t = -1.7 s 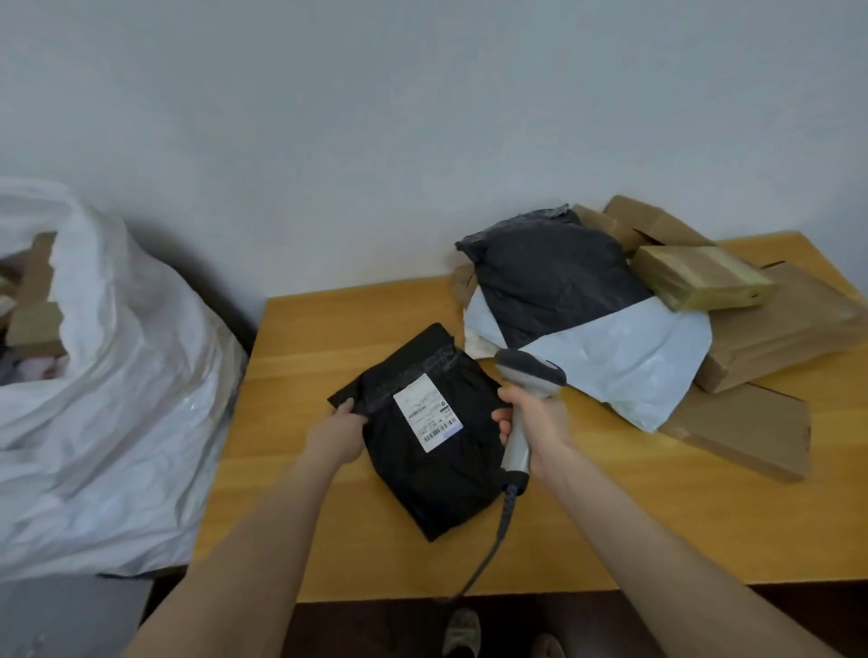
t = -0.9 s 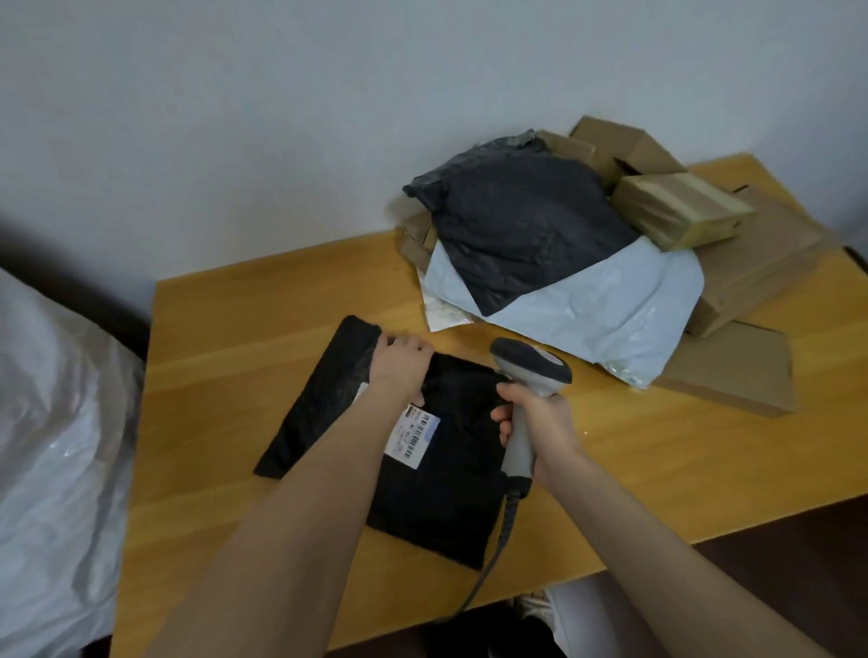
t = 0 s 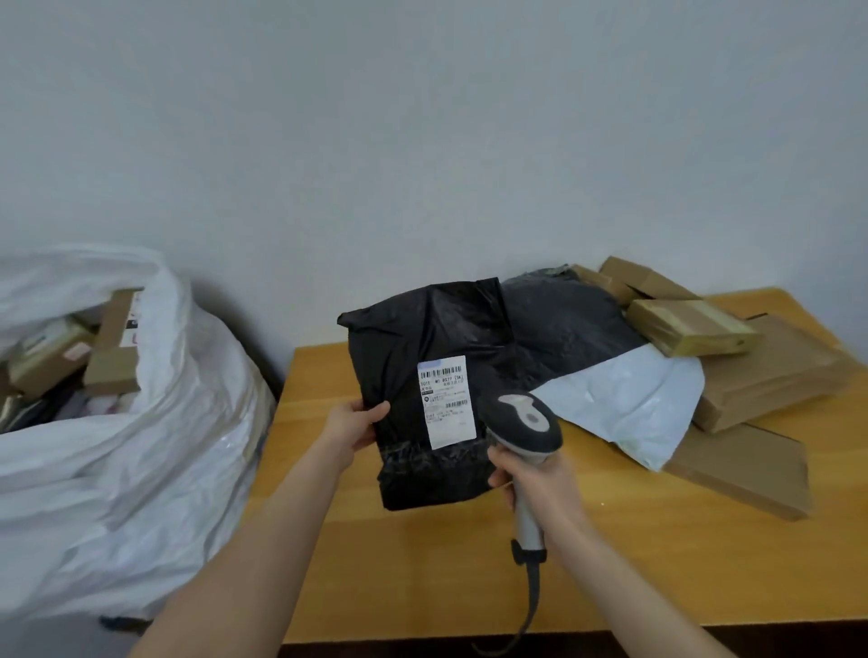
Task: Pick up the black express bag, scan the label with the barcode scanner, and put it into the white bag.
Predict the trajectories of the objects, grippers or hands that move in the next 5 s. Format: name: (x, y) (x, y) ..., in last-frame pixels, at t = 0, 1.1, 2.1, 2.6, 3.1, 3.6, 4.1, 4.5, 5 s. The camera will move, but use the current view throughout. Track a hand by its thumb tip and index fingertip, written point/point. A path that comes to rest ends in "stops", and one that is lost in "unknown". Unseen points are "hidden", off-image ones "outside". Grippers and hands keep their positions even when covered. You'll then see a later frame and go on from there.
grey barcode scanner: (523, 454) (513, 468) (467, 456) (450, 452) (236, 346) (15, 323) (49, 320) (47, 318) (91, 327)
black express bag with taped edge: (434, 391) (420, 365) (406, 350) (396, 349) (206, 323) (27, 371) (33, 365) (35, 364) (29, 362)
left hand: (390, 408)/(382, 407) (369, 382)/(360, 383) (354, 364)/(352, 364) (344, 362)/(341, 361) (96, 332)/(104, 343) outside (51, 356)/(36, 318) (62, 383)/(62, 331) (49, 321)/(21, 298)
right hand: (488, 453)/(492, 464) (478, 471)/(487, 491) (436, 457)/(440, 483) (415, 448)/(421, 462) (189, 350)/(196, 359) outside (22, 321)/(27, 328) (24, 316)/(24, 322) (59, 326)/(68, 329)

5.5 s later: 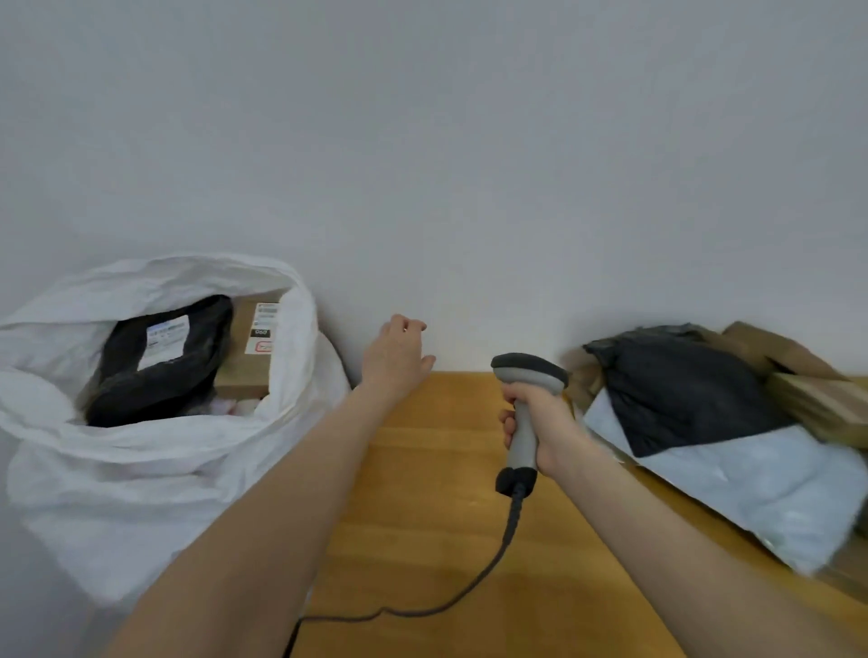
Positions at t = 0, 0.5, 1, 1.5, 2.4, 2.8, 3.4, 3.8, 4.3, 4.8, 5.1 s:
grey barcode scanner: (528, 403) (807, 482) outside outside (798, 359) (808, 363) (818, 348) (819, 352) (842, 385) (777, 470) (765, 470)
dark grey-black express bag: (685, 387) (685, 387) (685, 387) (684, 327) (627, 356) (640, 382) (673, 402) (669, 414) (633, 398) (595, 393) (589, 394)
left hand: (431, 351)/(419, 320) (652, 420)/(634, 382) (767, 439)/(753, 384) (677, 304)/(687, 300) (572, 325)/(567, 328) (556, 348)/(519, 327) (606, 372)/(594, 375) (586, 361)/(589, 367) (593, 378)/(585, 379) (573, 393)/(547, 387) (568, 395)/(541, 389)
right hand: (497, 393)/(501, 400) (769, 456)/(768, 460) outside outside (749, 365)/(774, 366) (758, 372)/(784, 370) (769, 371)/(781, 347) (775, 375)/(780, 358) (794, 382)/(804, 380) (733, 463)/(733, 477) (723, 467)/(719, 480)

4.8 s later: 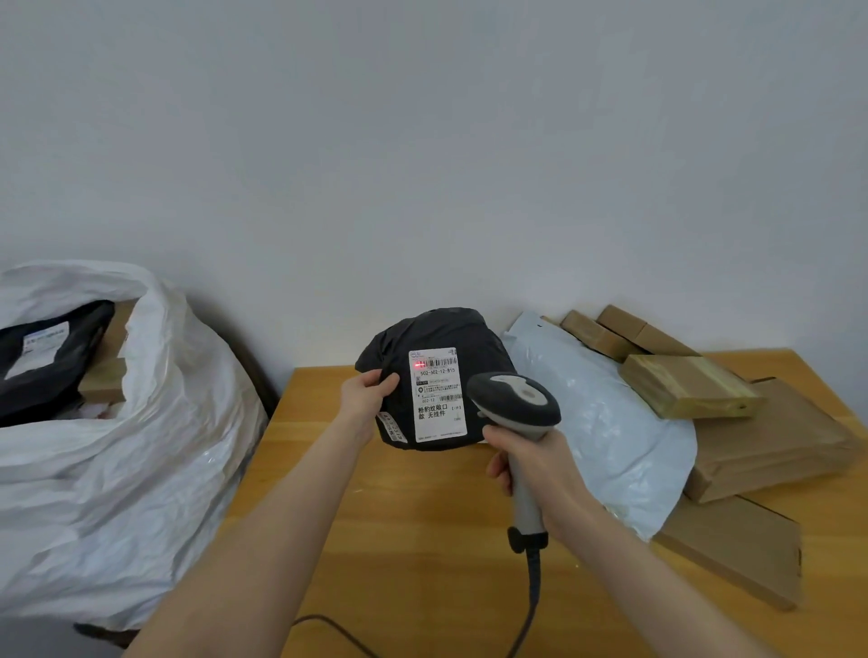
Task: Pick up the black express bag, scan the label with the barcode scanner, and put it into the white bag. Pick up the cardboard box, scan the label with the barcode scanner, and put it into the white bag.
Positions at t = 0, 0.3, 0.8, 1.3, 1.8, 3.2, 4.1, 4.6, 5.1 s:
grey barcode scanner: (518, 437) (509, 438) (479, 444) (459, 473) (479, 536) outside (61, 351) (276, 423) (636, 521)
dark grey-black express bag: (437, 377) (432, 379) (417, 379) (412, 384) (419, 408) outside (18, 367) stops
left hand: (397, 379)/(384, 374) (394, 381)/(379, 377) (375, 381)/(364, 375) (367, 391)/(359, 383) (369, 419)/(355, 408) outside (52, 320)/(54, 303) (273, 346)/(290, 320) (542, 451)/(540, 404)
right hand: (482, 434)/(484, 446) (472, 438)/(474, 450) (442, 441)/(447, 458) (419, 470)/(425, 484) (431, 531)/(437, 550) outside (38, 347)/(43, 349) (259, 399)/(263, 406) (607, 487)/(609, 495)

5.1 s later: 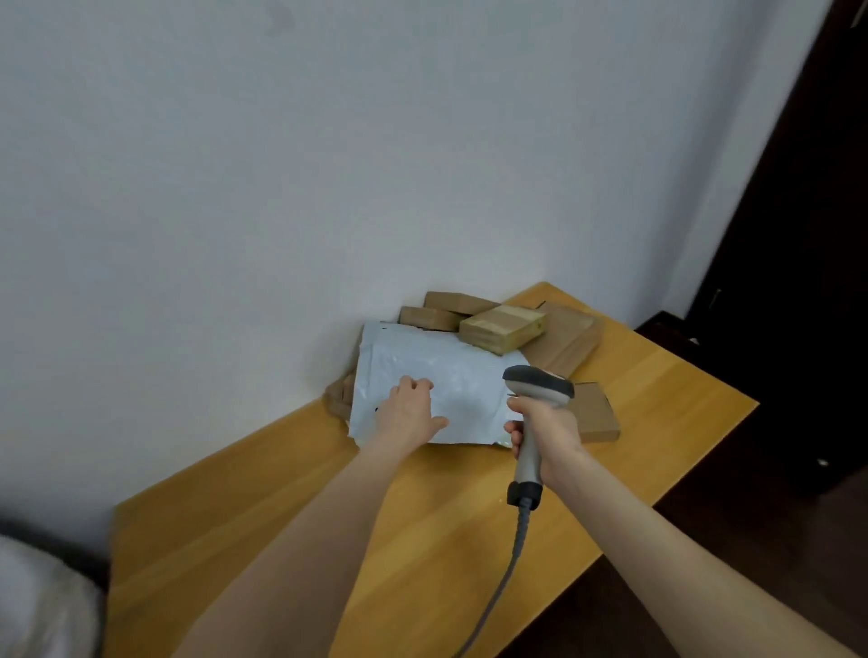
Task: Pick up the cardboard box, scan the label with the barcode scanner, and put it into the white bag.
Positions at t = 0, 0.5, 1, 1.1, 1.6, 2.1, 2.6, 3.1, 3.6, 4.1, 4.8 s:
grey barcode scanner: (534, 415) (554, 338) (577, 331) (576, 323) (548, 324) (472, 460) (426, 508) (430, 501) (412, 506) (237, 499) outside
small taped cardboard box: (503, 327) (504, 324) (514, 308) (501, 306) (464, 331) (333, 387) (287, 406) (272, 411) (248, 423) (62, 495) outside
left hand: (447, 415)/(427, 380) (513, 341)/(485, 304) (506, 313)/(492, 299) (496, 301)/(482, 294) (457, 367)/(454, 368) (344, 458)/(320, 455) (295, 488)/(274, 483) (285, 491)/(262, 487) (265, 507)/(236, 508) (62, 613)/(69, 598) outside
right hand: (507, 404)/(510, 410) (533, 332)/(536, 339) (555, 327)/(558, 332) (555, 321)/(559, 325) (521, 321)/(527, 314) (442, 479)/(450, 487) (394, 536)/(403, 544) (400, 532)/(412, 541) (383, 540)/(400, 551) (190, 538)/(198, 535) outside

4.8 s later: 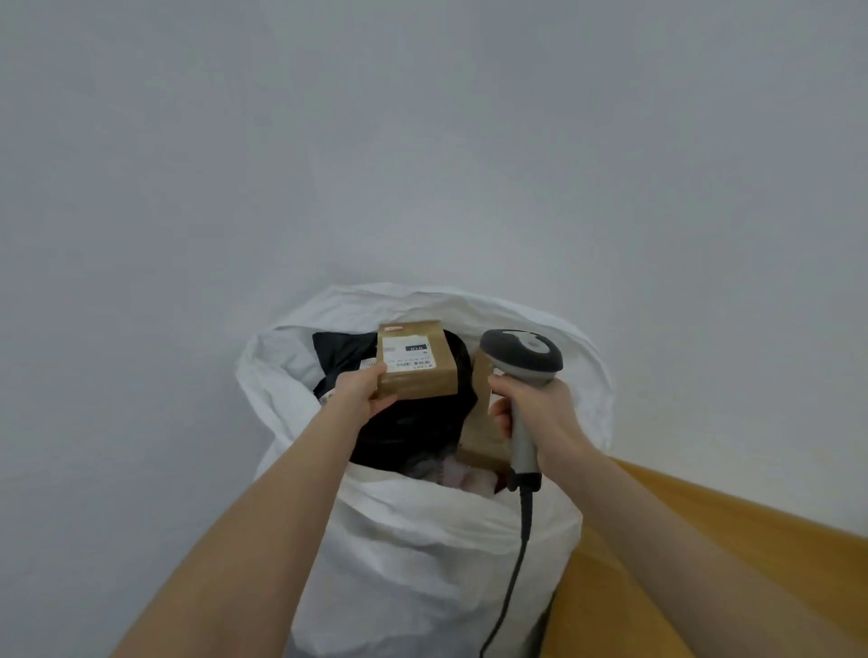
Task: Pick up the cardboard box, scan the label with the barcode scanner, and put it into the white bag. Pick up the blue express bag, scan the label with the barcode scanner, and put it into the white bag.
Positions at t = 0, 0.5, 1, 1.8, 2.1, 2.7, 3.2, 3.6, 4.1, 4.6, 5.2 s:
grey barcode scanner: (522, 388) (539, 393) (830, 540) outside outside outside outside outside outside outside outside
left hand: (388, 366)/(385, 369) (422, 388)/(426, 377) (591, 381)/(572, 351) outside outside outside outside outside (794, 651)/(687, 610) (795, 638)/(778, 636) outside
right hand: (489, 380)/(491, 390) (508, 386)/(510, 393) (773, 516)/(779, 525) outside outside outside outside outside outside outside outside

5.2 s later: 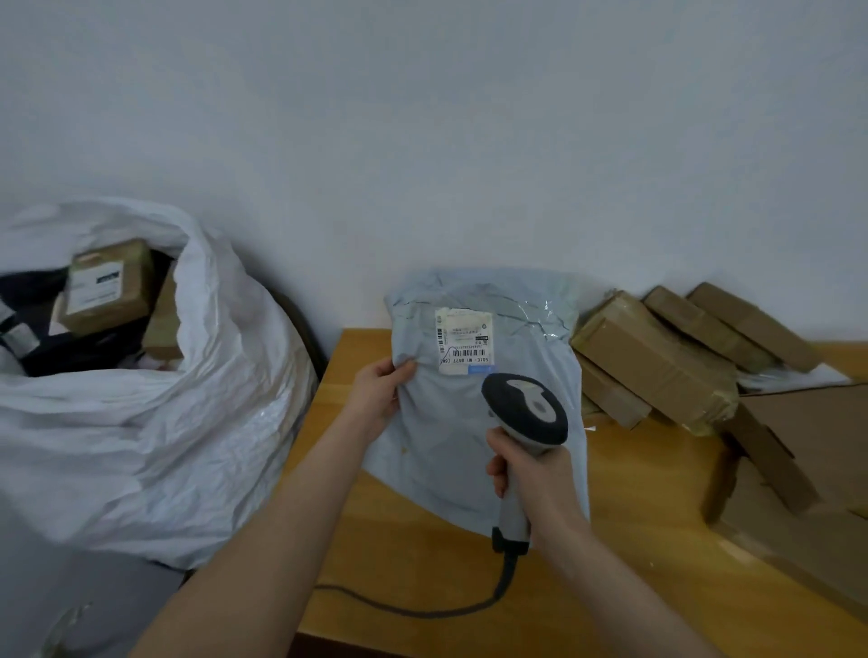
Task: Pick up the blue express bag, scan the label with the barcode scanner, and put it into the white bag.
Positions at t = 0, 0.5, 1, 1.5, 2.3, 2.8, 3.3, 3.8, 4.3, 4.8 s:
grey barcode scanner: (521, 442) (536, 465) (530, 449) (315, 336) (75, 282) (98, 282) (92, 300) (302, 399) (655, 538) (842, 480)
light blue express bag: (477, 396) (477, 399) (461, 404) (211, 303) (51, 303) (59, 311) outside outside hidden hidden
left hand: (415, 366)/(419, 361) (419, 365)/(422, 360) (407, 365)/(409, 359) (132, 277)/(132, 274) (12, 310)/outside (109, 319)/(100, 280) (56, 301)/(48, 275) (276, 335)/(292, 309) (550, 425)/(559, 392) (670, 375)/(626, 340)
right hand: (487, 436)/(490, 454) (496, 462)/(499, 477) (487, 448)/(490, 453) (275, 339)/(278, 353) (46, 282)/(49, 287) (65, 278)/(77, 284) (58, 295)/(65, 303) (280, 380)/(282, 389) (622, 499)/(624, 509) (800, 443)/(799, 454)

